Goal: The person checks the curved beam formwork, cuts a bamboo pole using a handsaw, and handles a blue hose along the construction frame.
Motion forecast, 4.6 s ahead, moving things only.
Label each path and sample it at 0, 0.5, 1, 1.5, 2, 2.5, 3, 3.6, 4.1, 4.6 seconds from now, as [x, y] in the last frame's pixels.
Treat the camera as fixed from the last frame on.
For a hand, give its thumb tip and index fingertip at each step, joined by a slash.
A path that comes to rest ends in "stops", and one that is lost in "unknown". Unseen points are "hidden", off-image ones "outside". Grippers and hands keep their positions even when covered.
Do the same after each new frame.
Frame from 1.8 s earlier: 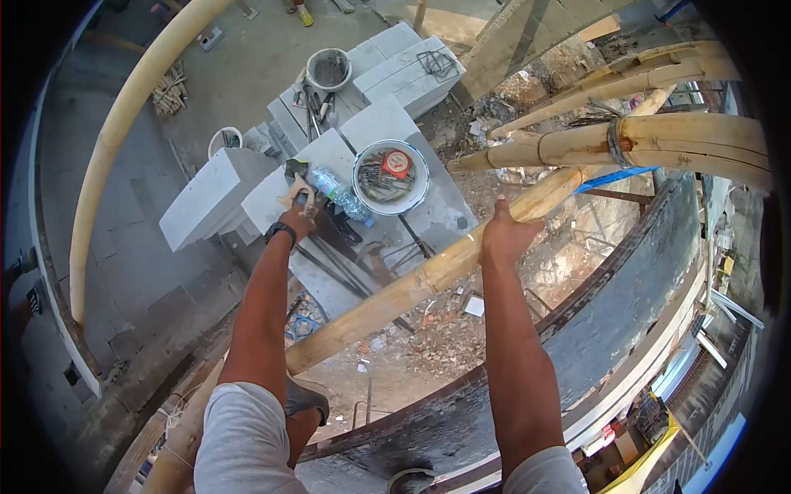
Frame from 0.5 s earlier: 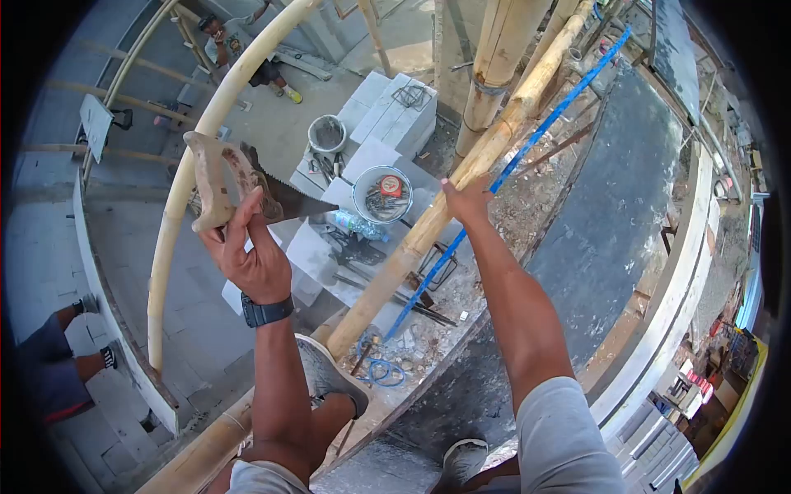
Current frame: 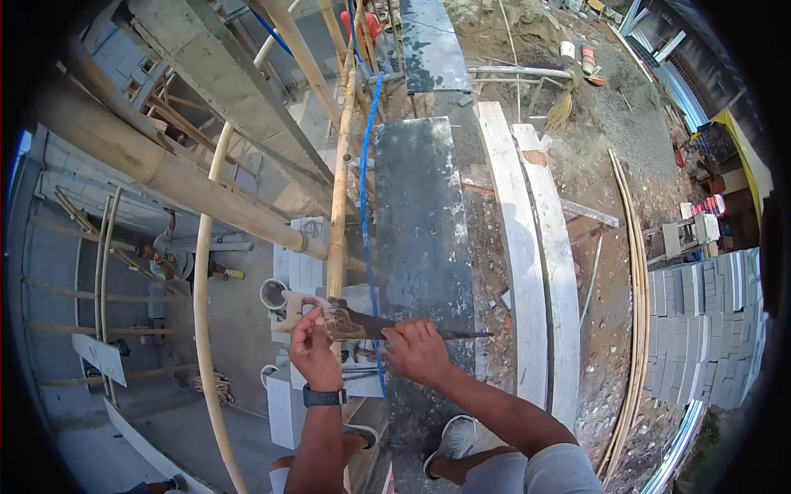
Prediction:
handsaw with wooden handle: [352, 324] [528, 413] [510, 384] [403, 401] [388, 459] [347, 433] [302, 437] [338, 454] [351, 404] [286, 361]
left hand: [320, 324]/[320, 315] [517, 378]/[522, 366] [479, 333]/[482, 325] [349, 383]/[318, 367] [327, 458]/[334, 462] [302, 465]/[309, 465] [264, 459]/[272, 459] [280, 443]/[299, 448] [298, 406]/[309, 409] [284, 388]/[284, 385]
right hand: [388, 356]/[388, 333] [574, 466]/[582, 459] [585, 457]/[589, 445] [499, 418]/[493, 407] [473, 445]/[466, 439] [419, 423]/[418, 402] [412, 468]/[419, 447] [408, 465]/[405, 456] [400, 400]/[397, 397] [353, 345]/[350, 340]

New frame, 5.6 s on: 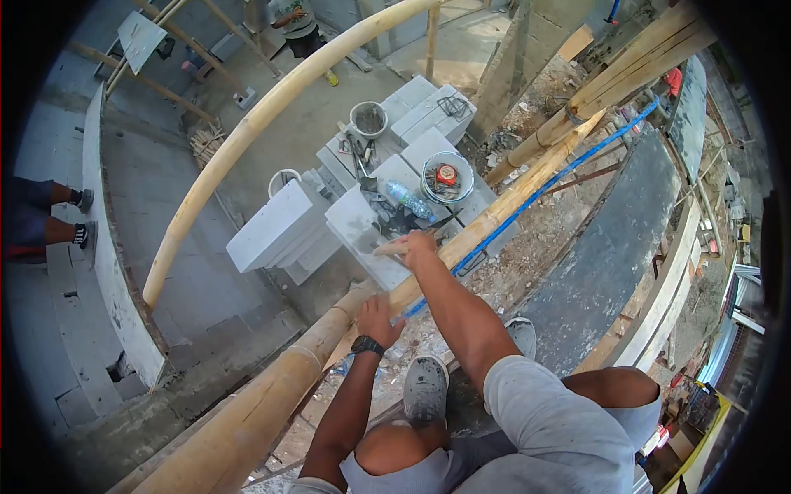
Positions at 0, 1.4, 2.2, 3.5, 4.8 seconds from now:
handsaw with wooden handle: [403, 245] [390, 229] [416, 227] [412, 230] [434, 203]
right hand: [409, 232]/[408, 232] [388, 209]/[387, 210] [411, 209]/[413, 210] [405, 218]/[408, 217] [417, 216]/[429, 207]

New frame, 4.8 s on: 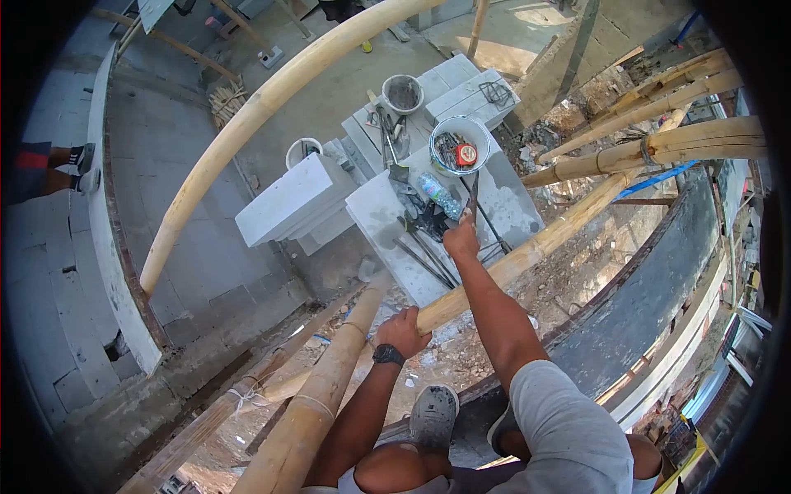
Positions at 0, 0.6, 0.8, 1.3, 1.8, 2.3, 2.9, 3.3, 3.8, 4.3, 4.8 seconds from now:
handsaw with wooden handle: [471, 207] [386, 219] [397, 225] [401, 230] [391, 242] [391, 242] [391, 242] hidden hidden hidden hidden
left hand: [428, 333]/[416, 314] [428, 331]/[415, 313] [427, 332]/[414, 314] [428, 333]/[414, 314] [427, 333]/[414, 316] [432, 339]/[416, 317] [438, 390]/[416, 350] [625, 336]/[588, 307] unknown
right hand: [454, 229]/[469, 219] [395, 255]/[395, 236] [413, 260]/[412, 243] [417, 270]/[417, 262] [410, 269]/[418, 258] [466, 316]/[470, 289] [479, 240]/[493, 225] [691, 217]/[661, 211] [673, 465]/[666, 466] unknown

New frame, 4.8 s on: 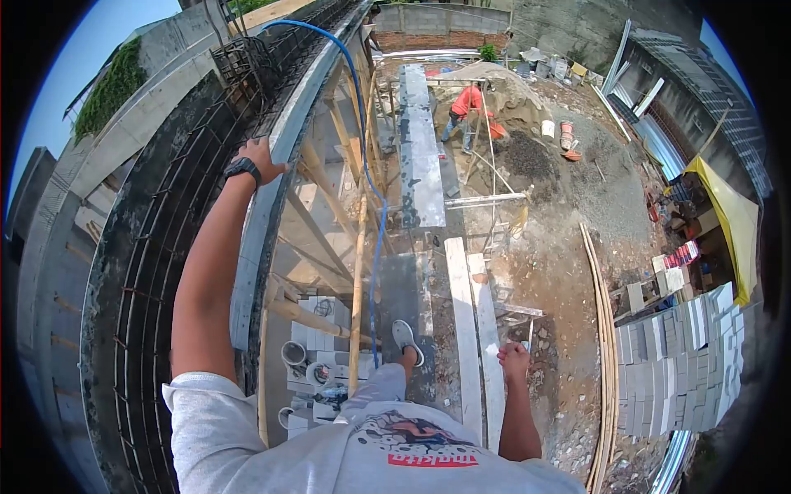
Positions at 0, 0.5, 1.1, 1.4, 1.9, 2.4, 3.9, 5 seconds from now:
blue hose: [383, 222] [383, 222] [383, 222] [383, 222] [264, 30] outside [313, 67] hidden
left hand: [286, 165]/[266, 137] [278, 170]/[260, 144] [305, 99]/[284, 83] [308, 100]/[295, 83] [301, 103]/[294, 87] [304, 96]/[293, 86] [365, 217]/[365, 223] unknown
right hand: [507, 340]/[504, 346] [426, 211]/[428, 215] [352, 74]/[353, 79] [279, 29]/[281, 29] [269, 25]/[278, 24] outside [287, 24]/[288, 31] unknown

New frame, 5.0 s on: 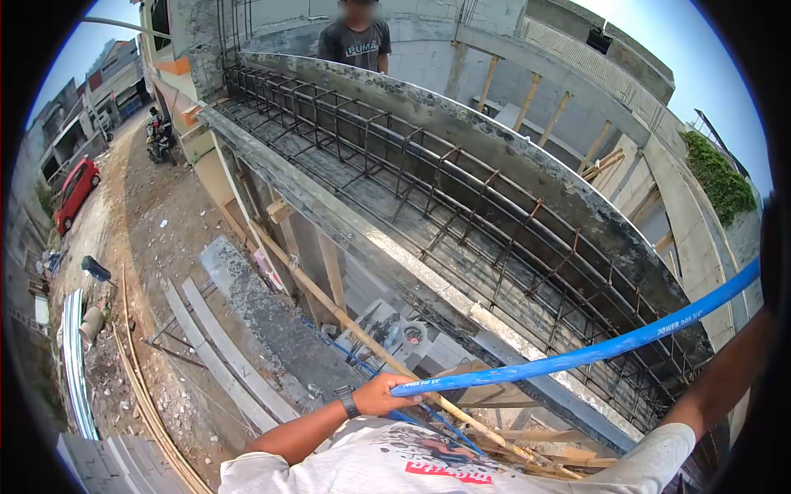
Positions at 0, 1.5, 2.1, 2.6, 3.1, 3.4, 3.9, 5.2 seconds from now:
blue hose: hidden [354, 235] [390, 224] [387, 220] [392, 226] [407, 216] [390, 206] [369, 294]

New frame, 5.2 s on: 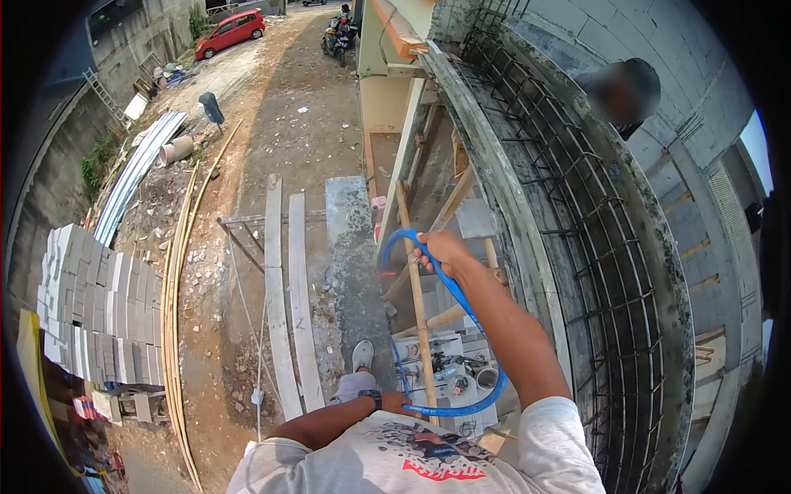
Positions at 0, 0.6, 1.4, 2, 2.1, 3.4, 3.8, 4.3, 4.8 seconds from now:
blue hose: [492, 395] [458, 350] [471, 323] [418, 274] [413, 277] [417, 421] [416, 358] [411, 287] [422, 272]
left hand: [416, 418]/[406, 413] [394, 382]/[388, 380] [389, 372]/[387, 368] [399, 280]/[400, 302] [409, 272]/[408, 292] [448, 258]/[471, 297] [436, 231]/[450, 263] [410, 225]/[412, 249] [412, 270]/[414, 301]
right hand: [418, 234]/[415, 244] [453, 203]/[451, 209] [463, 219]/[473, 221] [430, 210]/[452, 210] [419, 218]/[444, 213] [418, 446]/[408, 454] [406, 394]/[417, 393] [403, 304]/[400, 319] [434, 269]/[426, 276]

